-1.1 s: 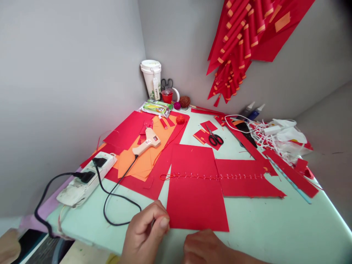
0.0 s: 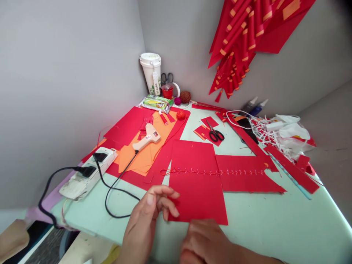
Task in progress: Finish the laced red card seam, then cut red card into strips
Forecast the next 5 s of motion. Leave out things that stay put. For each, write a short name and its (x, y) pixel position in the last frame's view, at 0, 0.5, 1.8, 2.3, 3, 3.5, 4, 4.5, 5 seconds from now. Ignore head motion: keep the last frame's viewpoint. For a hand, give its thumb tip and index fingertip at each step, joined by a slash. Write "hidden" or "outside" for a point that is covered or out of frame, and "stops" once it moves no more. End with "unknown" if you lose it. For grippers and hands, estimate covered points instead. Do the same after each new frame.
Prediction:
black-handled scissors: (214, 133) (214, 133) (214, 133) (214, 133) (212, 131) (216, 131) (234, 178) (205, 205) (201, 200)
left hand: (153, 191)/(171, 193) (165, 199)/(188, 197) (170, 189)/(165, 180) (172, 186)/(170, 182) (171, 188)/(170, 183) stops
right hand: (179, 259)/(187, 258) (190, 213)/(183, 206) (210, 191)/(207, 190) (207, 179)/(199, 174) (216, 137)/(214, 134) (218, 134)/(217, 130) (251, 176)/(232, 171) (202, 213)/(199, 203) (199, 206)/(197, 194)

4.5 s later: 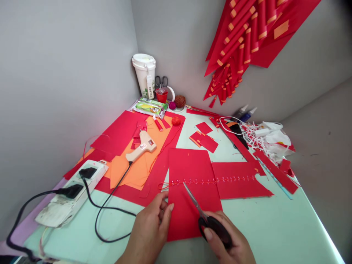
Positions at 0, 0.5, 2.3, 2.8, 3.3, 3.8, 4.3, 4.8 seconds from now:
black-handled scissors: (206, 219) (202, 214) hidden hidden (215, 214) (214, 213) (218, 212) (215, 212)
right hand: (205, 229)/(200, 217) (201, 222)/(199, 209) unknown

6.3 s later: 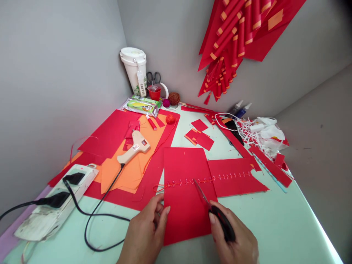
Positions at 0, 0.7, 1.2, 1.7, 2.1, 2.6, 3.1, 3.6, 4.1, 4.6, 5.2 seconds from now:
black-handled scissors: (213, 210) (220, 204) (225, 201) (232, 211) (226, 195) (236, 197) (245, 207) (226, 221) (229, 233) (232, 247) (220, 200)

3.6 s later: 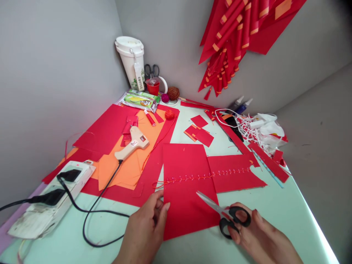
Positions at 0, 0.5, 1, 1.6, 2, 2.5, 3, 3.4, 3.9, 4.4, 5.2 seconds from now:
black-handled scissors: (225, 215) (228, 227) (231, 240) (220, 195) (219, 194) (218, 194) (220, 192) (219, 193) (216, 194) (218, 192) (222, 190)

